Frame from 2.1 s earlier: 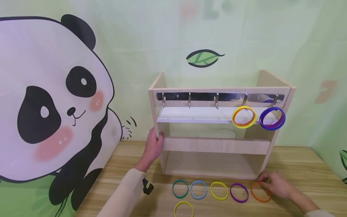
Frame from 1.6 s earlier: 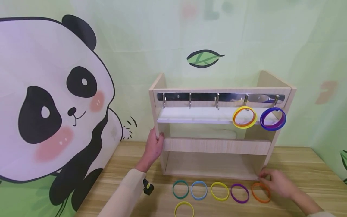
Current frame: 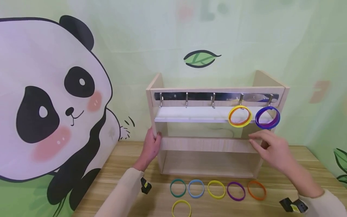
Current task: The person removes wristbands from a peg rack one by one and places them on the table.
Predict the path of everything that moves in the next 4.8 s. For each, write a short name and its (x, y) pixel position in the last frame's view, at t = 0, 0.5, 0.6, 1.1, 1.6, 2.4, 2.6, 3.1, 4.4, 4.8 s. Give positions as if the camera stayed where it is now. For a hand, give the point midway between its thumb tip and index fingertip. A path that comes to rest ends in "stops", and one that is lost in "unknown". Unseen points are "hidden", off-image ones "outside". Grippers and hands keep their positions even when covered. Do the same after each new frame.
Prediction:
yellow wristband: (240, 116) (240, 116) (240, 116) (240, 116) (238, 116) (240, 117) (239, 117) (240, 119) (235, 146) (232, 158)
right hand: (241, 138) (243, 122) (243, 119) (240, 111) (237, 109) (237, 108) (238, 108) (238, 109) (231, 135) (227, 146)

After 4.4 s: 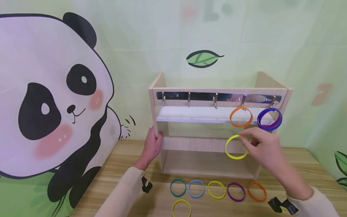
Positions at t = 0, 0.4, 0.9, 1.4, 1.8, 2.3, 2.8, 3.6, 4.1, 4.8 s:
yellow wristband: (236, 147) (233, 159) (223, 183) (216, 194) (212, 202) (209, 208) (207, 209) stops
right hand: (232, 136) (228, 147) (216, 167) (209, 179) (205, 185) (201, 192) (199, 192) (197, 192) (199, 186) (208, 168)

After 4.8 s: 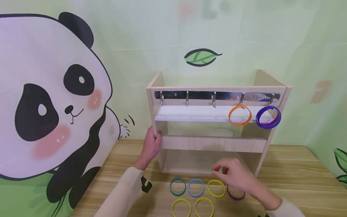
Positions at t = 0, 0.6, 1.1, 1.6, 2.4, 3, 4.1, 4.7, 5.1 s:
orange wristband: (240, 116) (240, 116) (240, 116) (240, 116) (238, 116) (241, 118) (239, 133) (238, 149) (236, 160)
right hand: (207, 167) (220, 147) (238, 125) (241, 112) (238, 111) (241, 110) (238, 122) (234, 137) (231, 148)

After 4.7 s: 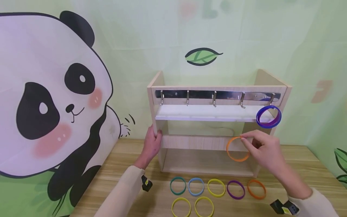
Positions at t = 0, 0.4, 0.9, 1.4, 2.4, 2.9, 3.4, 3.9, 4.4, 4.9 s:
orange wristband: (238, 149) (236, 160) (232, 176) (231, 197) (227, 206) stops
right hand: (234, 136) (231, 148) (226, 164) (223, 180) (219, 191) (218, 190) (219, 186) (222, 178) (231, 166) (243, 153)

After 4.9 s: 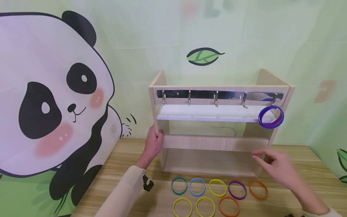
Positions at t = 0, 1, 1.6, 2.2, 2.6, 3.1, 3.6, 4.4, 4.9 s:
dark blue wristband: (271, 117) (271, 117) (271, 117) (270, 117) (270, 117) (271, 118) (274, 122) (273, 155) (260, 185)
right hand: (244, 154) (274, 120) (271, 110) (269, 108) (267, 108) (267, 108) (270, 111) (265, 143) (249, 171)

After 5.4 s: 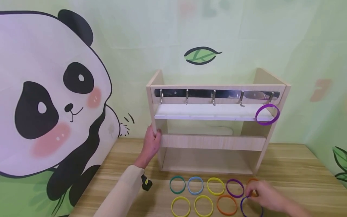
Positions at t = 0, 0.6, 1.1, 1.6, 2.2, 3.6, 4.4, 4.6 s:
purple wristband: (267, 115) (267, 115) (267, 115) (267, 115) (267, 115) (264, 116) (274, 119) (278, 123)
right hand: (239, 191) (236, 192) (238, 181) (248, 158) (266, 132) (261, 108) (269, 109) (270, 112)

